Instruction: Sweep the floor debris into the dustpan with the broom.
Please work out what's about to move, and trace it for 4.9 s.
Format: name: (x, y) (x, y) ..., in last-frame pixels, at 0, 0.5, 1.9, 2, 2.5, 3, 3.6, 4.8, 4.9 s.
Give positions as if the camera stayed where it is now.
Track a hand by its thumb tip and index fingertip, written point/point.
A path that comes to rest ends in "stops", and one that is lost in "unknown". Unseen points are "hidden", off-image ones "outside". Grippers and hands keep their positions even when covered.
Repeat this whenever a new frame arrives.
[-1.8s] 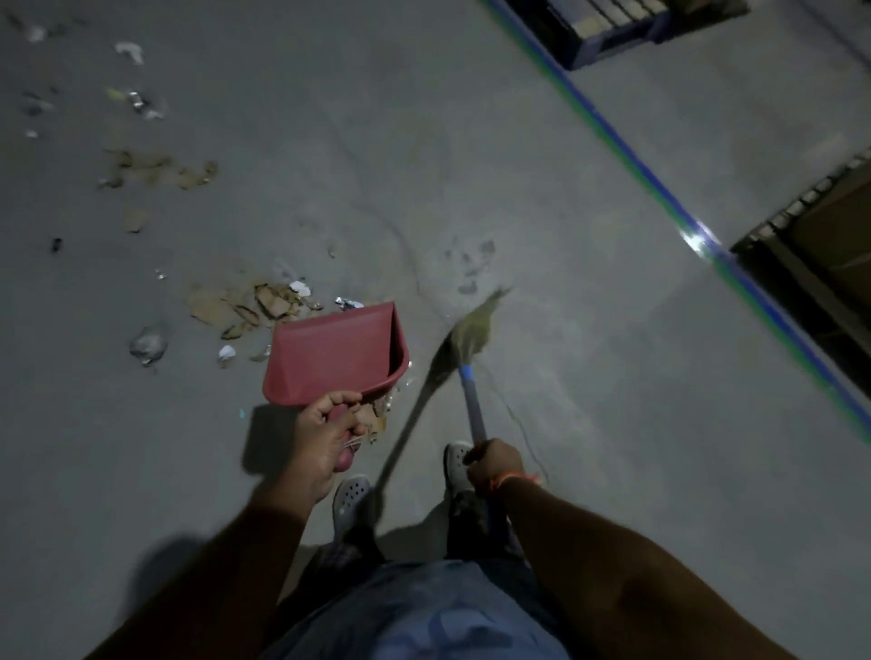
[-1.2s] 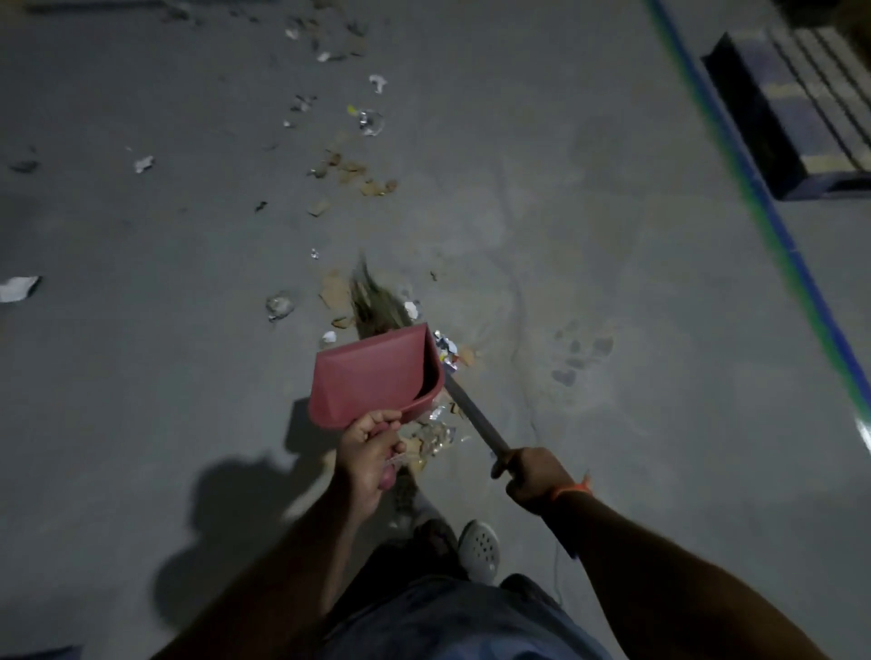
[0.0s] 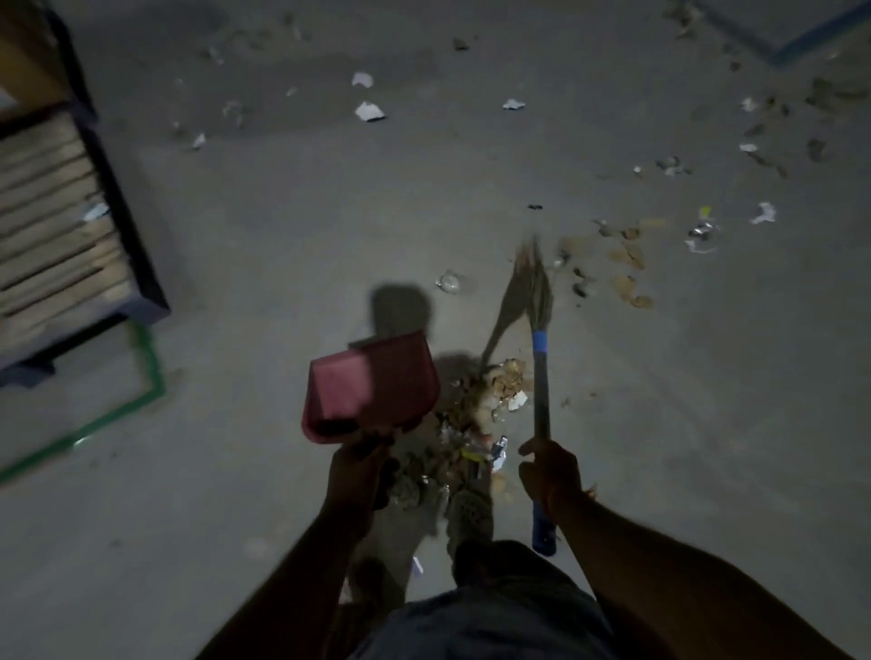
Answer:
red plastic dustpan: (370, 389) (335, 570) (660, 641) (665, 651) outside outside outside outside outside
grass broom with blue handle: (540, 354) (421, 475) (691, 449) (671, 474) outside (627, 626) (707, 450) (800, 509) (804, 565)
pile of cardboard and paper scraps: (474, 429) (491, 482) (715, 398) (722, 389) (722, 389) (650, 468) (705, 369) (852, 409) (869, 416)
left hand: (389, 445)/(395, 441) (384, 643)/(385, 614) outside outside outside outside outside outside outside
right hand: (523, 463)/(520, 452) (483, 578)/(472, 564) (756, 554)/(737, 547) (756, 574)/(735, 567) outside outside (757, 564)/(738, 552) outside/(853, 609) outside

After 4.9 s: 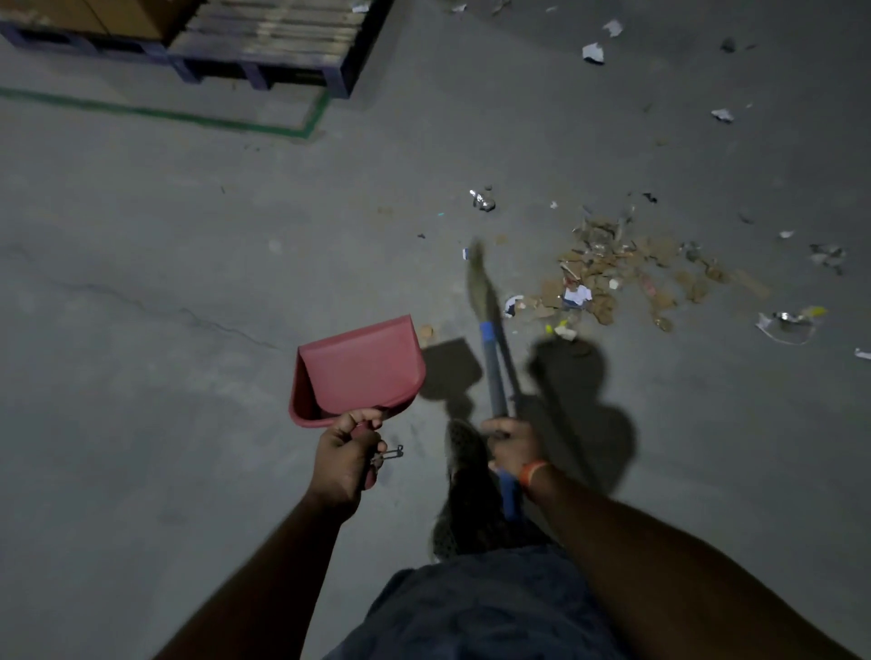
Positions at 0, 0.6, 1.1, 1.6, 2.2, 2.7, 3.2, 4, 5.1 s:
red plastic dustpan: (358, 372) (424, 385) (534, 342) (564, 324) (501, 283) (382, 212) (325, 177) (385, 120) (414, 180)
grass broom with blue handle: (490, 343) (572, 370) (656, 316) (686, 353) (639, 263) (480, 203) (397, 165) (556, 141) (570, 210)
pile of cardboard and paper scraps: (612, 275) (660, 271) (738, 242) (748, 243) (716, 206) (633, 242) (633, 242) (638, 233) (642, 242)
left hand: (372, 438)/(381, 425) (444, 451)/(452, 436) (547, 408)/(555, 393) (573, 386)/(582, 374) (514, 343)/(522, 328) (399, 264)/(405, 250) (347, 225)/(349, 210) (395, 161)/(401, 149) (427, 230)/(433, 217)
right hand: (493, 445)/(481, 431) (569, 430)/(564, 428) (654, 421)/(638, 410) (681, 424)/(670, 427) (632, 371)/(621, 355) (506, 293)/(489, 280) (423, 223)/(411, 216) (523, 175)/(522, 188) (547, 258)/(540, 260)

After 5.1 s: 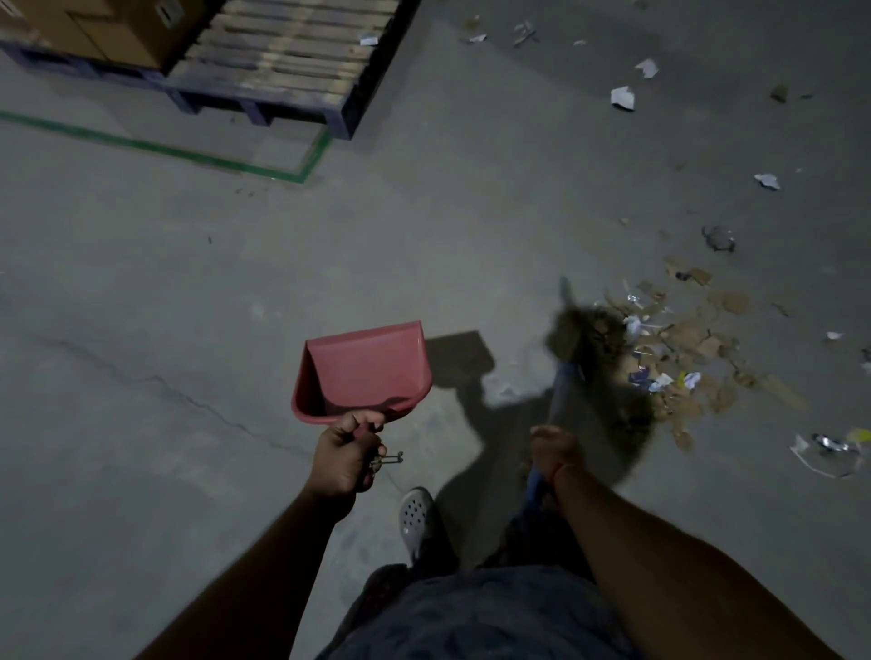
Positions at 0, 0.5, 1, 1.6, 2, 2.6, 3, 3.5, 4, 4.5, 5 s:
red plastic dustpan: (362, 373) (522, 375) (595, 393) (694, 546) (751, 592) outside outside outside outside outside outside
grass broom with blue handle: (566, 378) (654, 379) (803, 406) (764, 499) outside outside outside outside outside outside outside
pile of cardboard and paper scraps: (660, 361) (708, 360) (750, 359) (853, 408) outside outside outside outside outside outside outside
left hand: (373, 441)/(381, 427) (536, 448)/(545, 432) (604, 473)/(618, 457) (723, 641)/(734, 619) outside outside outside outside outside outside outside
right hand: (533, 441)/(525, 437) (649, 461)/(638, 458) (749, 445)/(741, 455) (799, 604)/(780, 594) outside outside outside outside outside outside outside

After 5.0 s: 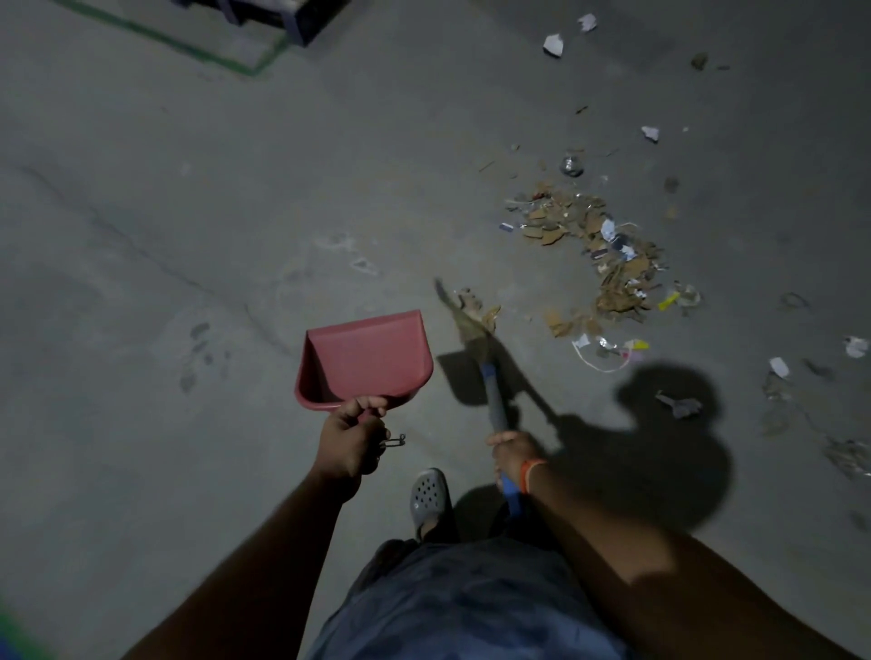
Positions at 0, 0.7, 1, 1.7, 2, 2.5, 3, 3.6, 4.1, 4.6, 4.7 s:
red plastic dustpan: (363, 361) (488, 378) (531, 351) (690, 312) (738, 271) (736, 226) (703, 207) (734, 205) (737, 211) (764, 225) (769, 228)
grass broom with blue handle: (490, 380) (559, 427) (647, 414) (725, 380) (732, 354) (808, 289) (751, 298) (750, 273) (845, 302) (774, 309) (764, 321)
pile of cardboard and paper scraps: (599, 259) (626, 273) (659, 264) (733, 244) (744, 215) (728, 173) (743, 162) (808, 167) (812, 180) (858, 172) (863, 175)
left hand: (375, 429)/(384, 413) (479, 442)/(493, 433) (521, 415)/(535, 407) (661, 373)/(677, 367) (701, 334)/(721, 326) (705, 282)/(725, 275) (684, 261)/(700, 254) (719, 262)/(732, 253) (724, 270)/(738, 261) (748, 284)/(764, 274) (752, 287)/(769, 277)
right hand: (501, 452)/(488, 449) (569, 523)/(562, 518) (620, 486)/(615, 489) (700, 481)/(690, 473) (725, 428)/(710, 427) (747, 374)/(739, 374) (730, 363)/(723, 367) (754, 350)/(737, 348) (797, 344)/(781, 349) (791, 402)/(771, 396) (792, 408)/(773, 402)

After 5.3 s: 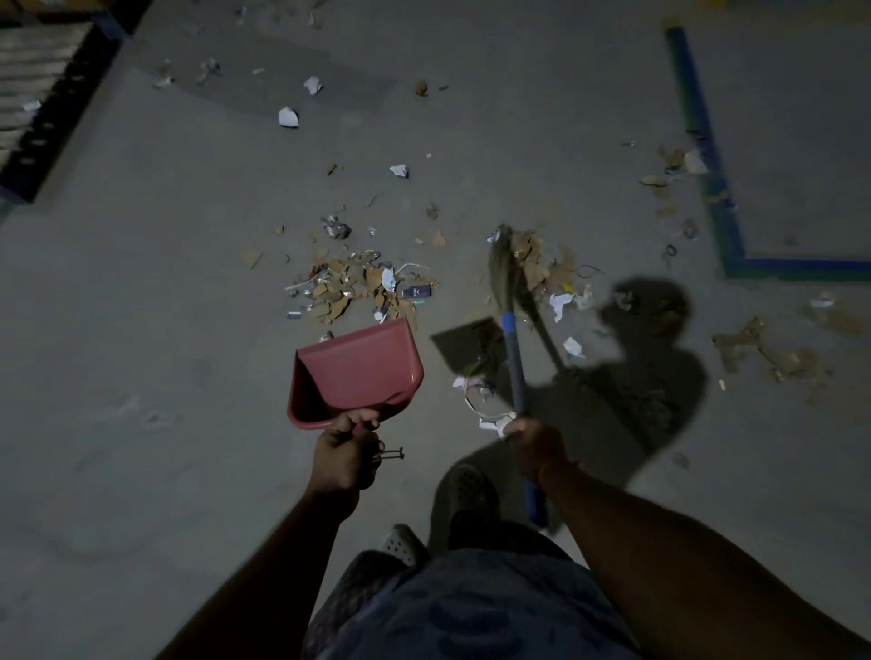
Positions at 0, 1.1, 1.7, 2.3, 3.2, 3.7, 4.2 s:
red plastic dustpan: (355, 374) (432, 547) (550, 572) (724, 559) outside outside outside
grass broom with blue handle: (510, 336) (563, 504) (712, 453) (809, 503) outside outside outside
pile of cardboard and paper scraps: (422, 283) (501, 434) (664, 421) (798, 418) outside outside outside
left hand: (370, 440)/(377, 424) (464, 623)/(469, 609) (592, 643)/(599, 631) (763, 642)/(771, 624) outside outside outside
right hand: (507, 436)/(503, 438) (625, 616)/(618, 618) (739, 562)/(721, 553) (860, 585)/(857, 584) outside outside outside

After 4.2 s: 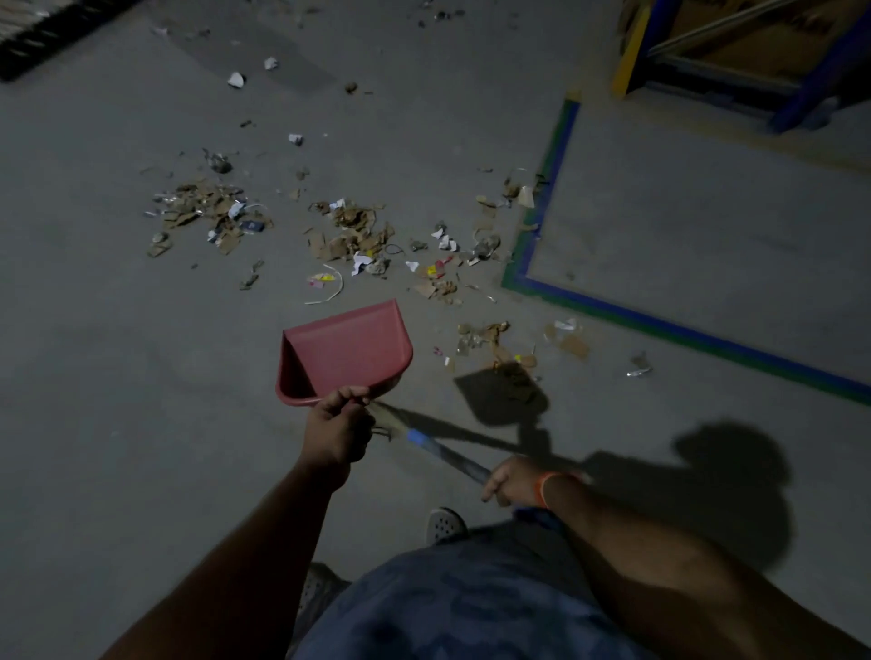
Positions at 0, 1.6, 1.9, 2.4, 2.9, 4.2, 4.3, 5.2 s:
red plastic dustpan: (344, 354) (318, 294) (324, 252) (393, 203) (457, 197) (514, 180) (528, 181) (510, 171)
grass broom with blue handle: (427, 444) (450, 368) (447, 302) (475, 232) (573, 306) (621, 319) (628, 322) (550, 219)
pile of cardboard and paper scraps: (340, 238) (297, 179) (323, 152) (373, 117) (363, 216) (363, 216) (363, 216) (425, 152)
left hand: (360, 411)/(368, 401) (318, 349)/(326, 339) (323, 302)/(331, 292) (386, 249)/(395, 241) (439, 239)/(449, 232) (496, 216)/(505, 213) (510, 216)/(519, 214) (508, 217)/(517, 209)
right hand: (505, 501)/(486, 502) (417, 400)/(423, 404) (426, 337)/(428, 346) (467, 310)/(461, 305) (517, 341)/(512, 349) (581, 328)/(576, 342) (586, 331)/(584, 347) (567, 279)/(556, 276)

